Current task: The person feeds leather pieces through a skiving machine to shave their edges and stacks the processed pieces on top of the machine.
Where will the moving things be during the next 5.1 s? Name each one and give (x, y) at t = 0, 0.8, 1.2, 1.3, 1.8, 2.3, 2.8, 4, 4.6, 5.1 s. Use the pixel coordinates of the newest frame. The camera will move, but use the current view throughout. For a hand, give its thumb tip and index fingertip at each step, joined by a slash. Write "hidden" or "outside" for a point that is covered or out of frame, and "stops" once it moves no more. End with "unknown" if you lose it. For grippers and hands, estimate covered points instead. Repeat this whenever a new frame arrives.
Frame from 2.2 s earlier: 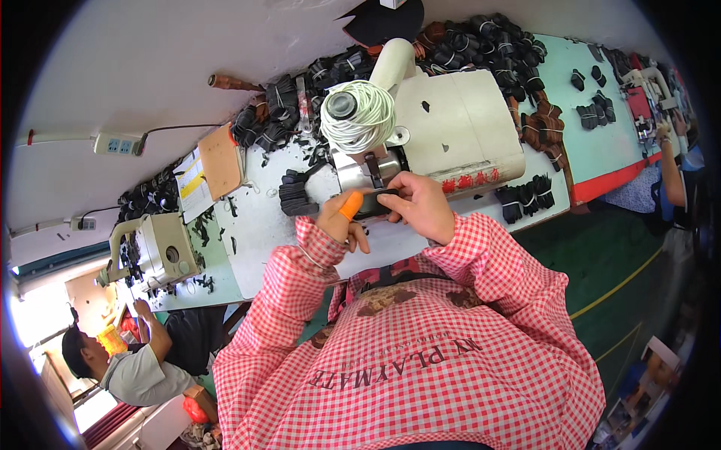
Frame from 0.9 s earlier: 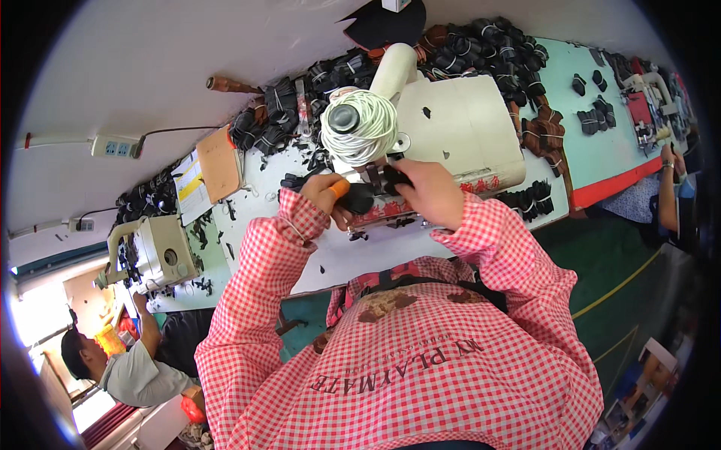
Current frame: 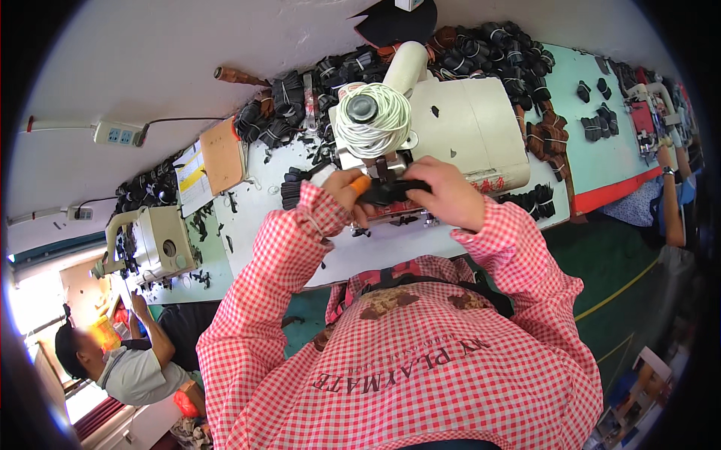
bunch of black leather pieces: (394, 190) (397, 180) (396, 187) (400, 179) (446, 154) (468, 132) stops
bunch of black leather pieces: (291, 198) (291, 198) (291, 198) (291, 198) (291, 198) (291, 198) (297, 202) (296, 208) (274, 229) (355, 223)
left hand: (361, 179)/(370, 182) (347, 179)/(361, 183) (362, 180)/(372, 179) (355, 184)/(365, 183) (331, 198)/(342, 193) (295, 224)/(281, 211) (310, 214)/(290, 190) (307, 212)/(296, 197) (293, 233)/(291, 228) (358, 234)/(352, 229)
right hand: (411, 192)/(406, 177) (409, 190)/(404, 173) (407, 193)/(401, 176) (410, 187)/(406, 166) (444, 174)/(453, 156) (403, 209)/(411, 188) (318, 212)/(317, 187) (315, 213)/(314, 200) (302, 246)/(297, 223) (370, 239)/(366, 221)

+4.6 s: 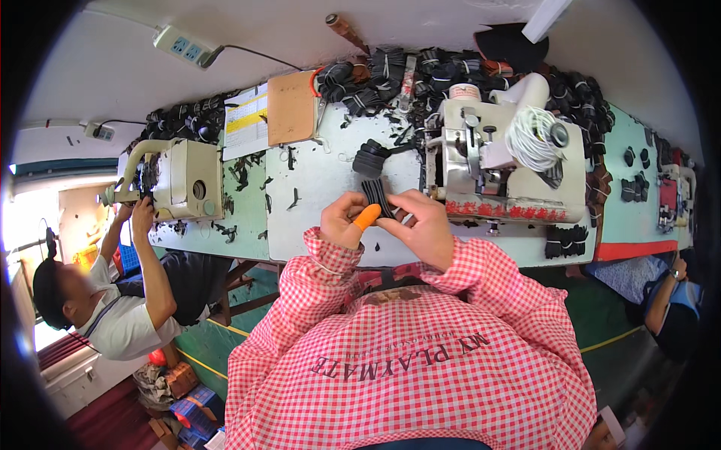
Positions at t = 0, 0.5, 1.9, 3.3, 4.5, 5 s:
bunch of black leather pieces: (376, 198) (467, 215) (522, 205) (497, 210) (461, 195) (462, 190)
left hand: (373, 207)/(370, 201) (447, 226)/(441, 220) (511, 190)/(512, 195) (472, 213)/(474, 195) (443, 172)/(443, 182) (443, 168)/(444, 178)
right hand: (384, 223)/(386, 198) (461, 234)/(460, 216) (515, 217)/(519, 201) (488, 217)/(500, 189) (489, 191)/(492, 181) (499, 199)/(496, 189)

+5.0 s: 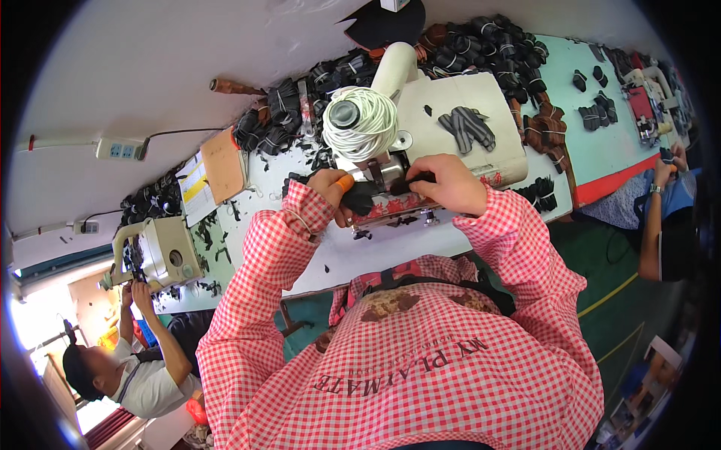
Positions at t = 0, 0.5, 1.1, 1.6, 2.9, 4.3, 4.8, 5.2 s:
bunch of black leather pieces: (360, 197) (386, 197) (403, 188) (403, 188) (384, 209) (375, 208) (374, 197) (366, 198)
left hand: (351, 178)/(360, 186) (364, 183)/(372, 189) (350, 180)/(358, 187) (337, 182)/(346, 184) (397, 224)/(381, 194) (359, 199)/(375, 196) (354, 180)/(364, 182) (352, 183)/(363, 186)
right hand: (414, 189)/(410, 180) (406, 190)/(403, 179) (415, 188)/(409, 177) (414, 187)/(409, 176) (386, 221)/(388, 198) (387, 197)/(391, 201) (397, 182)/(402, 173) (403, 185)/(401, 172)

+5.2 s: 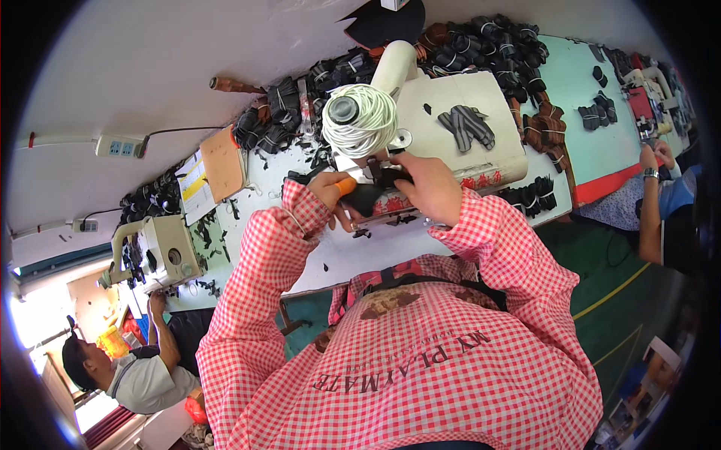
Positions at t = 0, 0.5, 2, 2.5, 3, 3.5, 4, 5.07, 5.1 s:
bunch of black leather pieces: (365, 197) (358, 197) (397, 180) (394, 177) (452, 134) (475, 118) stops
bunch of black leather pieces: (296, 178) (296, 178) (296, 178) (296, 178) (296, 178) (296, 178) (295, 188) (335, 249) (348, 253)
left hand: (351, 181)/(361, 185) (346, 180)/(354, 182) (346, 182)/(356, 185) (354, 181)/(364, 185) (347, 197)/(354, 200) (364, 181)/(370, 191) (300, 191)/(292, 180) (329, 245)/(325, 231) (342, 252)/(339, 236)
right hand: (401, 184)/(399, 171) (405, 188)/(402, 179) (408, 188)/(403, 166) (405, 184)/(401, 165) (457, 161)/(462, 146) (397, 185)/(398, 169) (461, 161)/(463, 140) (371, 253)/(368, 232) (370, 253)/(368, 233)

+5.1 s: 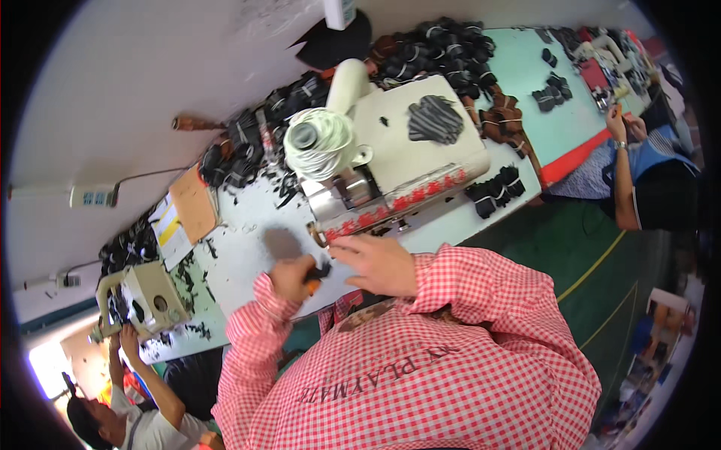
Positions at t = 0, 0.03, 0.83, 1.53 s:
bunch of black leather pieces: (317, 272) (328, 274) (423, 165) (417, 178)
left hand: (310, 270)/(303, 257) (323, 274)/(318, 259) (384, 193)/(375, 178) (399, 186)/(392, 181)
right hand: (352, 271)/(345, 251) (351, 271)/(346, 252) (407, 181)/(412, 171) (405, 197)/(408, 175)

